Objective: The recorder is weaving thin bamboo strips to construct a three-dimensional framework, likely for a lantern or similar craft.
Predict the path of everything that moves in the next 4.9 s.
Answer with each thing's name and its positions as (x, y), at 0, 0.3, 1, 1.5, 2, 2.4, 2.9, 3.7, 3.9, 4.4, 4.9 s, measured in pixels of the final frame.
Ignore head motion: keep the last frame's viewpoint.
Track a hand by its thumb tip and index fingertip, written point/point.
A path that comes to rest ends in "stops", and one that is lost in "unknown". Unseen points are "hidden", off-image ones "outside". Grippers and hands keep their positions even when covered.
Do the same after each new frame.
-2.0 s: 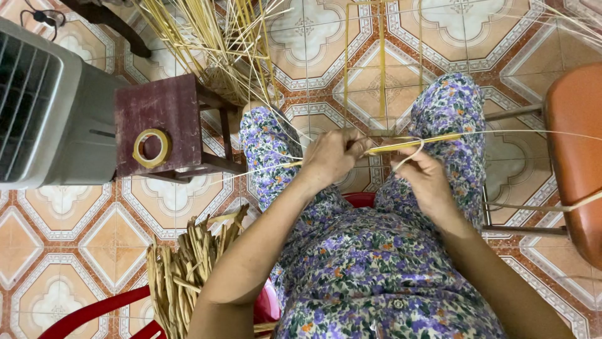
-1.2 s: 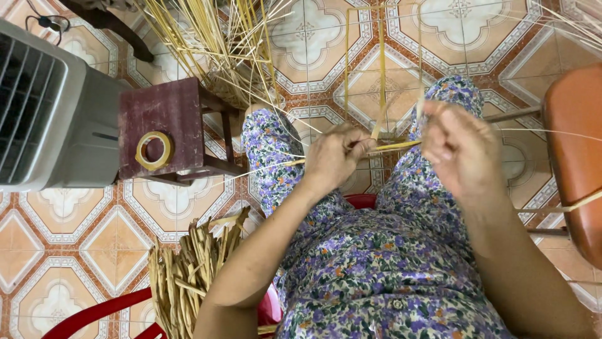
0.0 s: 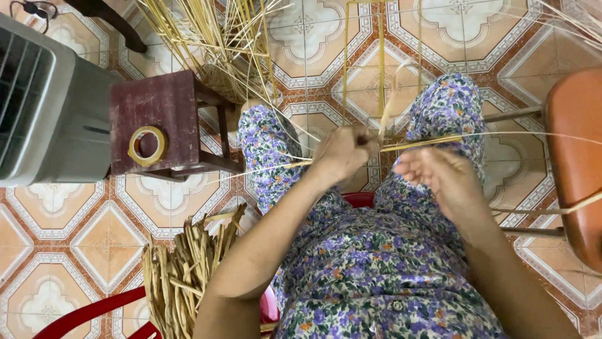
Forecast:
yellow rectangular weaving frame: (382, 148) (384, 149) (383, 150) (371, 153) (374, 151) (379, 151) stops
short flat fiber strip: (388, 104) (391, 141) (396, 184) (397, 191) (409, 174) (417, 152) (403, 134) (413, 159) (415, 159) (398, 143) (401, 160)
thin white bamboo strand: (513, 133) (518, 134) (526, 134) (517, 112) (365, 63) (386, 69) (370, 65) (353, 62) (344, 61) (422, 73) (354, 72)
left hand: (376, 146)/(373, 147) (388, 144)/(380, 147) (442, 145)/(437, 142) (430, 123)/(431, 126) (374, 107)/(384, 113) (391, 150)/(383, 144) (389, 142)/(382, 137) (375, 131)/(376, 129) (393, 150)/(382, 141) (392, 144)/(381, 140) (382, 145)/(365, 108)
right hand: (434, 143)/(409, 152) (387, 161)/(390, 132) (390, 173)/(383, 172) (389, 175)/(385, 182) (409, 168)/(399, 172) (427, 150)/(405, 139) (397, 163)/(404, 132) (416, 155)/(401, 158) (414, 140)/(398, 139) (403, 163)/(405, 134) (409, 161)/(403, 165)

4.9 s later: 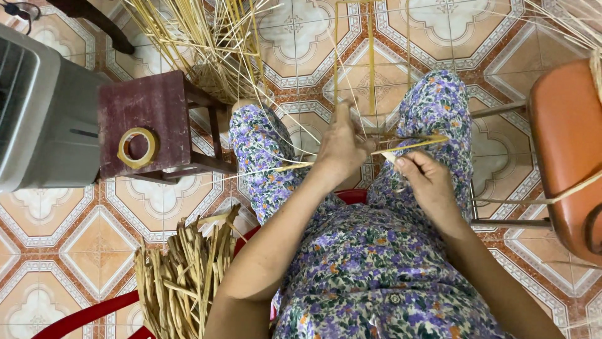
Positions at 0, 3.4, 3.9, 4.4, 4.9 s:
yellow rectangular weaving frame: (373, 153) (353, 153) (333, 159) stops
short flat fiber strip: (393, 162) hidden (397, 174) stops
thin white bamboo strand: (345, 75) hidden (337, 44) stops
thin white bamboo strand: hidden hidden (558, 131) (558, 132) (398, 77)
left hand: (374, 147)/(357, 110) (375, 143)/(370, 134) (438, 226)/(436, 224) (573, 191)/outside (413, 77)/(433, 72)

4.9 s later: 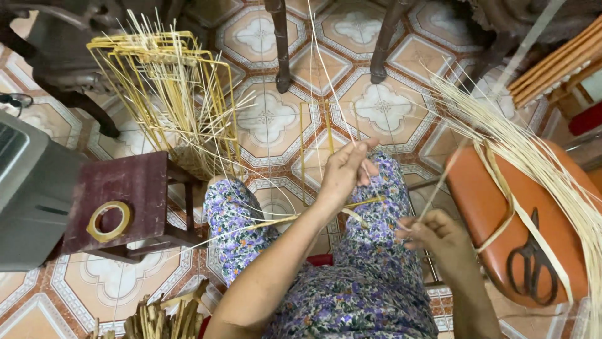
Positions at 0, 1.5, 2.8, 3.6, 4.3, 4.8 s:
yellow rectangular weaving frame: (306, 215) (335, 207) (333, 210) (337, 210) (338, 204) (335, 203)
short flat fiber strip: (354, 216) (354, 216) (354, 216) (355, 204) (383, 194) (373, 195)
thin white bamboo strand: (313, 118) (313, 118) (313, 118) (292, 197) (317, 185) (312, 180)
thin white bamboo strand: (356, 146) (414, 157) (349, 200) (349, 206) (356, 199) (356, 199)
long flat tan fiber strip: (508, 198) (508, 198) (508, 198) (508, 198) (508, 198) (522, 172)
left hand: (365, 146)/(379, 143) (350, 209)/(344, 204) (347, 212)/(345, 206) (341, 212)/(346, 205) (353, 203)/(348, 201) (351, 203)/(348, 199)
right hand: (418, 225)/(413, 227) (459, 195)/(453, 195) (354, 204)/(356, 196) (355, 219)/(354, 208) (488, 189)/(484, 185) (528, 188)/(535, 189)

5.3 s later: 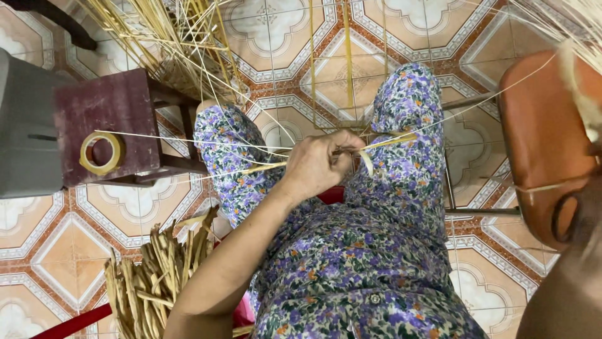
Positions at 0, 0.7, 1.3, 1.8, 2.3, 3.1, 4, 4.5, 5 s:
short flat fiber strip: (367, 163) (371, 168) (369, 174) (372, 138) (372, 140) (370, 136) hidden hidden hidden
thin white bamboo strand: (263, 148) (269, 151) (271, 152) (271, 153) (270, 155) (275, 155) (273, 154) (272, 152) (279, 158)
thin white bamboo strand: (357, 150) (358, 150) (357, 144) (356, 148) (354, 148) (360, 150) (361, 150) (363, 146) (370, 149)
long flat tan fiber strip: (581, 104) (418, 151) (437, 153) (441, 159) (397, 152) (461, 106) (388, 170) (429, 196) (399, 53)
left hand: (344, 157)/(361, 144) (362, 158)/(364, 148) (362, 151)/(361, 148) (366, 160)/(357, 149) (367, 155)/(363, 147) (365, 151)/(356, 150) (359, 157)/(369, 143) (358, 154)/(376, 143) (377, 142)/(375, 147)
right hand: (547, 143)/(542, 140) (440, 154)/(432, 143) (366, 171)/(366, 163) (373, 132)/(371, 132) (393, 166)/(401, 143) (371, 135)/(372, 137) (387, 182)/(382, 179) (459, 228)/(437, 228) (498, 117)/(481, 131)

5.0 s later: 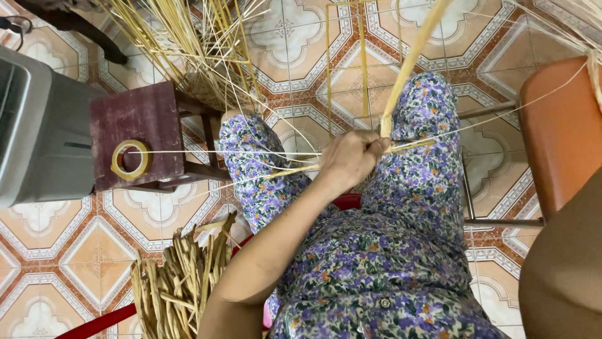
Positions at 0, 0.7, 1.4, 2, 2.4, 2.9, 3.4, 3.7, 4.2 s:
thin white bamboo strand: (381, 151) (381, 152) (383, 124) (377, 124) (386, 131) (359, 121) (321, 154) (305, 158) (303, 166)
long flat tan fiber strip: (414, 57) (388, 157) (431, 176) (444, 70) (407, 162) (422, 166) (454, 152) (455, 127) (478, 42)
left hand: (388, 143)/(386, 148) (386, 141)/(387, 148) (391, 115)/(394, 124) (398, 144)/(386, 139) (396, 148)/(390, 141) (375, 136)/(354, 88) (385, 139)/(361, 148) (381, 151)/(401, 145) (393, 142)/(393, 148)
right hand: (512, 116)/(494, 131) (386, 162)/(381, 154) (442, 179)/(429, 189) (564, 44)/(515, 38) (418, 172)/(414, 154) (429, 164)/(420, 173) (449, 129)/(420, 130) (449, 108)/(421, 110) outside

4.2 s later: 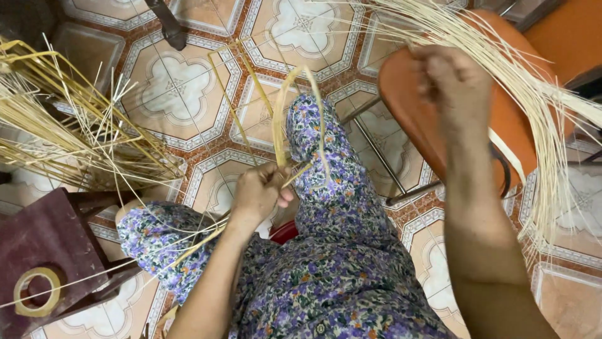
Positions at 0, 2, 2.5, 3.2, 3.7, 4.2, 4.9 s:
yellow rectangular weaving frame: (263, 200) (247, 203) (245, 199) stops
thin white bamboo strand: (212, 229) (194, 231) (190, 233) (196, 230) (189, 226) (194, 222) (201, 220)
long flat tan fiber strip: (301, 71) (277, 117) (260, 111) (267, 105) stops
thin white bamboo strand: hidden hidden hidden (278, 166) (295, 170) (294, 198) (290, 195)
left hand: (285, 171)/(290, 174) (277, 171)/(257, 141) (267, 172)/(281, 168) (268, 152)/(280, 170) (270, 153)/(284, 165) (280, 157)/(289, 174) (285, 161)/(298, 172)

